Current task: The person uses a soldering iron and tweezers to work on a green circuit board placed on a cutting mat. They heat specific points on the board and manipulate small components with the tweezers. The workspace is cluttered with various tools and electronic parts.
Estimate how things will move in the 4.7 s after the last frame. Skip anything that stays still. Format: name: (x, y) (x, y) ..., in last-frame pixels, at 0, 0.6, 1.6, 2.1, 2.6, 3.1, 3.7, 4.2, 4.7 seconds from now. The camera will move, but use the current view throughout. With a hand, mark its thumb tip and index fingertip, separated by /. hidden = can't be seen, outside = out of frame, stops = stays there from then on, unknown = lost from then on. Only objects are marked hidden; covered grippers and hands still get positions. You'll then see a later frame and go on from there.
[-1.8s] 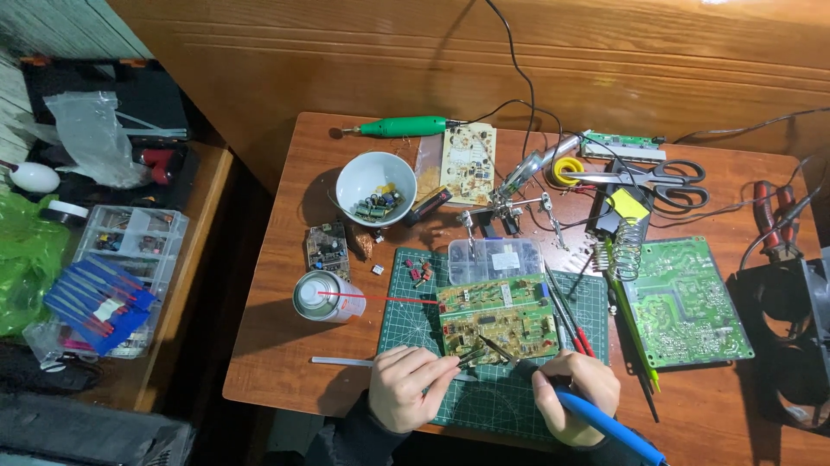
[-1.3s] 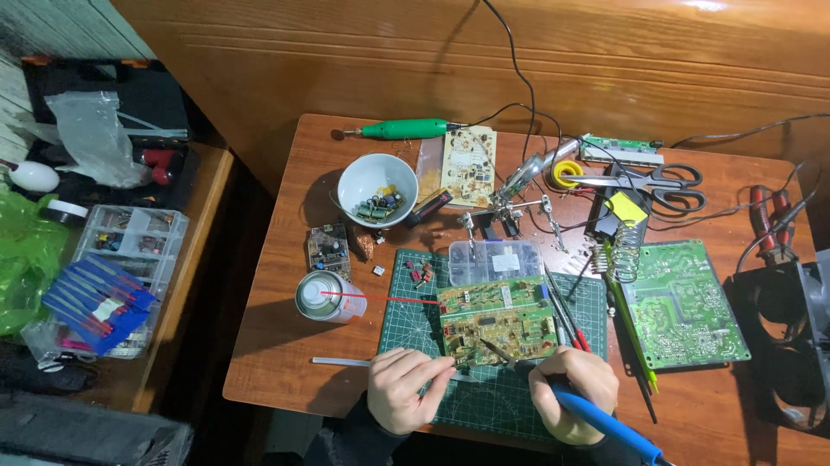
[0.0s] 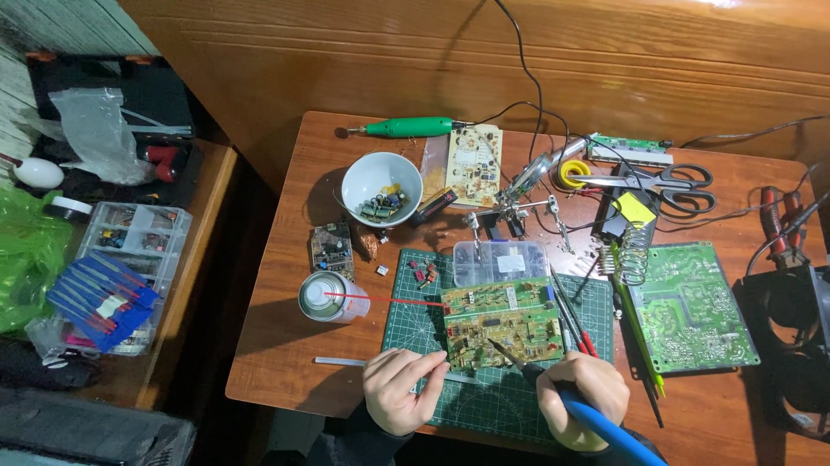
blue-handled soldering iron: (576, 405) (575, 406) (607, 439) (612, 464) (644, 440) (626, 434) (623, 362) (647, 322) (647, 322)
black curved tweezers: (449, 361) (450, 364) (462, 407) (457, 408) (469, 411) (470, 381) (467, 371) (472, 374) (473, 378)
left hand: (446, 362)/(445, 354) (447, 363)/(445, 355) (461, 415)/(460, 404) (456, 413)/(453, 403) (474, 413)/(469, 405) (471, 386)/(467, 378) (468, 374)/(464, 368) (469, 379)/(467, 371) (469, 385)/(468, 376)
right hand: (544, 373)/(546, 388) (548, 373)/(548, 387) (607, 431)/(596, 418) (605, 443)/(592, 436) (610, 413)/(611, 404) (592, 411)/(603, 390) (592, 341)/(620, 316) (577, 355)/(632, 314) (520, 386)/(520, 367)

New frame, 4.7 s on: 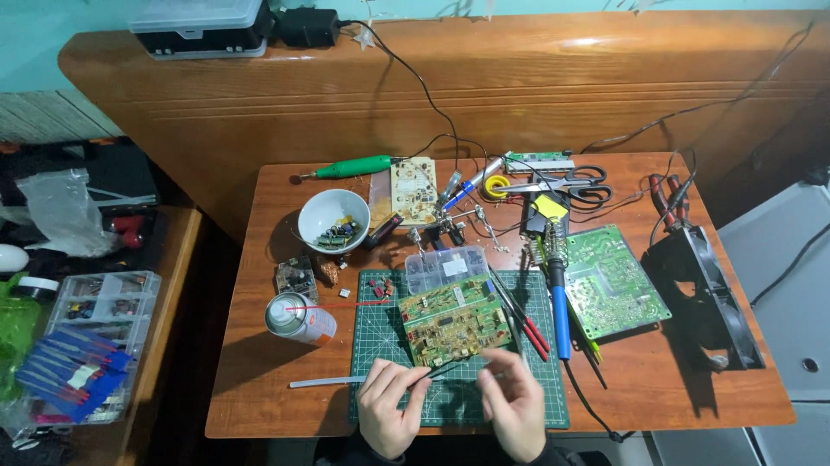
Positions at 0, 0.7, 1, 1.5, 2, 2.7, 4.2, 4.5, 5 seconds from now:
black curved tweezers: (432, 373) (436, 385) (435, 387) (426, 381) (422, 387) (419, 387) (436, 387) stops
left hand: (428, 379)/(428, 373) (441, 394)/(441, 384) (441, 392)/(438, 387) (433, 390)/(432, 383) (434, 389)/(440, 382) (433, 393)/(439, 387) (438, 390)/(443, 377) stops
right hand: (478, 376)/(476, 359) (454, 389)/(457, 387) (456, 390)/(458, 390) (471, 381)/(467, 378) (460, 389)/(457, 383) (479, 384)/(474, 394) (474, 389)/(469, 391) (459, 388)/(466, 382) (465, 386)/(466, 388)

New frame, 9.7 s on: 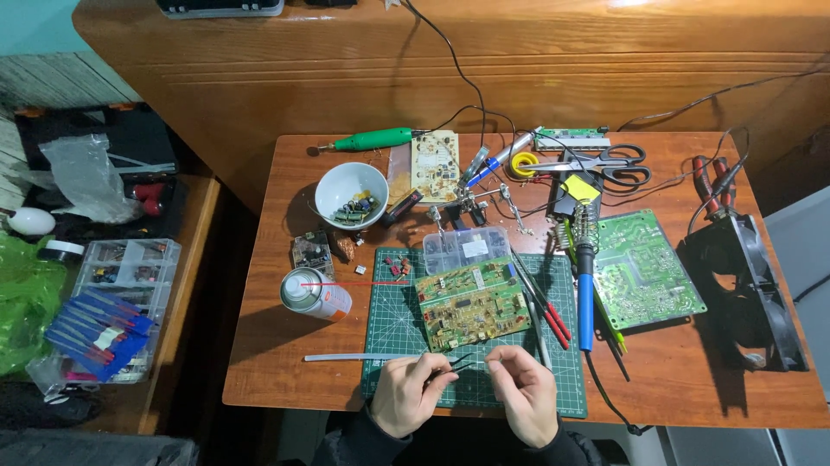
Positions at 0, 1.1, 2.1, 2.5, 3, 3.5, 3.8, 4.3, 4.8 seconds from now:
right hand: (494, 361)/(486, 362) (489, 366)/(479, 365) (487, 371)/(482, 374) (505, 368)/(499, 383) (483, 371)/(483, 359) (484, 371)/(482, 365) (490, 369)/(486, 365) (477, 374)/(479, 363) (481, 373)/(481, 367)

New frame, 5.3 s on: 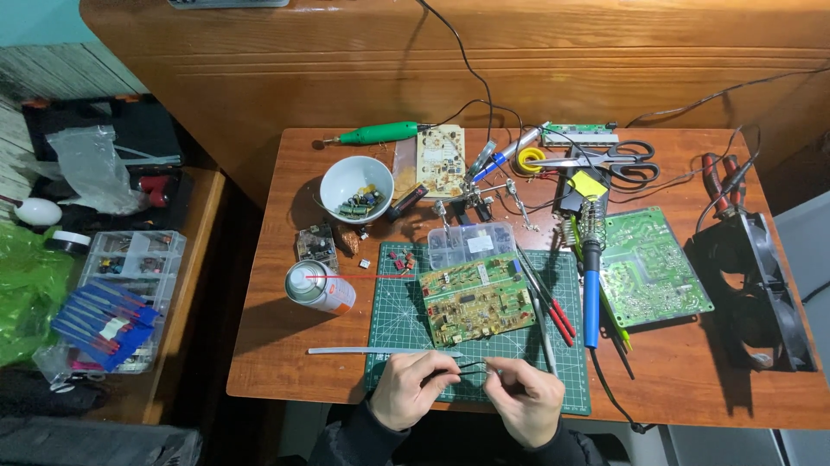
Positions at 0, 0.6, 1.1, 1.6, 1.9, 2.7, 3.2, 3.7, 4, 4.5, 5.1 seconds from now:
black curved tweezers: (451, 370) (453, 366) (452, 366) (452, 366) (452, 366) (451, 366) (452, 367) (451, 369) (446, 365) (439, 359) (437, 356)
left hand: (460, 376)/(457, 370) (458, 378)/(460, 376) (457, 371)/(460, 356) (455, 371)/(459, 355) (455, 371)/(459, 355) (455, 370)/(458, 355) (454, 370)/(459, 354) (458, 373)/(465, 361) (455, 370)/(465, 361) (448, 363)/(463, 359) (434, 357)/(448, 349)
right hand: (489, 368)/(487, 362) (495, 366)/(488, 355) (492, 367)/(483, 366) (491, 367)/(486, 362) (486, 371)/(485, 366) (484, 372)/(485, 366) (494, 367)/(489, 363) (481, 377)/(481, 376) (479, 379)/(483, 380) (487, 376)/(487, 381) (514, 361)/(505, 373)

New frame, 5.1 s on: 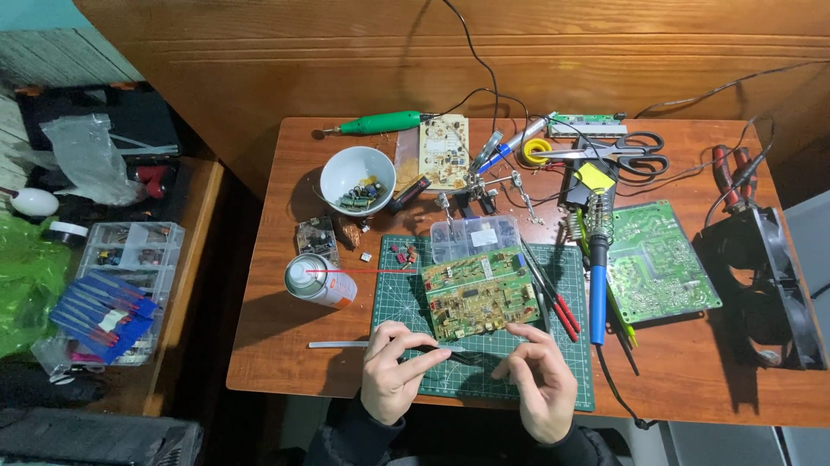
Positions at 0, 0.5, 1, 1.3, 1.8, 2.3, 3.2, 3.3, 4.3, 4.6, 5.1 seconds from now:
black curved tweezers: (438, 352) (427, 369) (405, 363) (404, 348) hidden hidden (382, 350) stops
translucent glue stick: (370, 344) (370, 344) (370, 344) (370, 344) (387, 346) (356, 375) (392, 374) stops
silver craft knife: (547, 328) (547, 328) (547, 335) (547, 337) (547, 336) (549, 338) (522, 367) (518, 374) (509, 411) (500, 412) (499, 413)
left hand: (436, 352)/(450, 345) (425, 364)/(432, 362) (412, 360)/(417, 351) (438, 351)/(431, 340) (444, 346)/(438, 346) (427, 389)/(426, 361) (457, 360)/(451, 361) (456, 359)/(452, 360) (458, 357)/(457, 362) (458, 358)/(458, 361) (460, 358)/(457, 370)
right hand: (517, 357)/(507, 369) (525, 356)/(532, 338) (540, 345)/(552, 325) (543, 348)/(553, 327) (545, 345)/(557, 346) (548, 347)/(554, 346) (531, 382)/(516, 353) (511, 387)/(515, 369) (490, 387)/(503, 401) (486, 389)/(498, 405) (485, 390)/(497, 404)

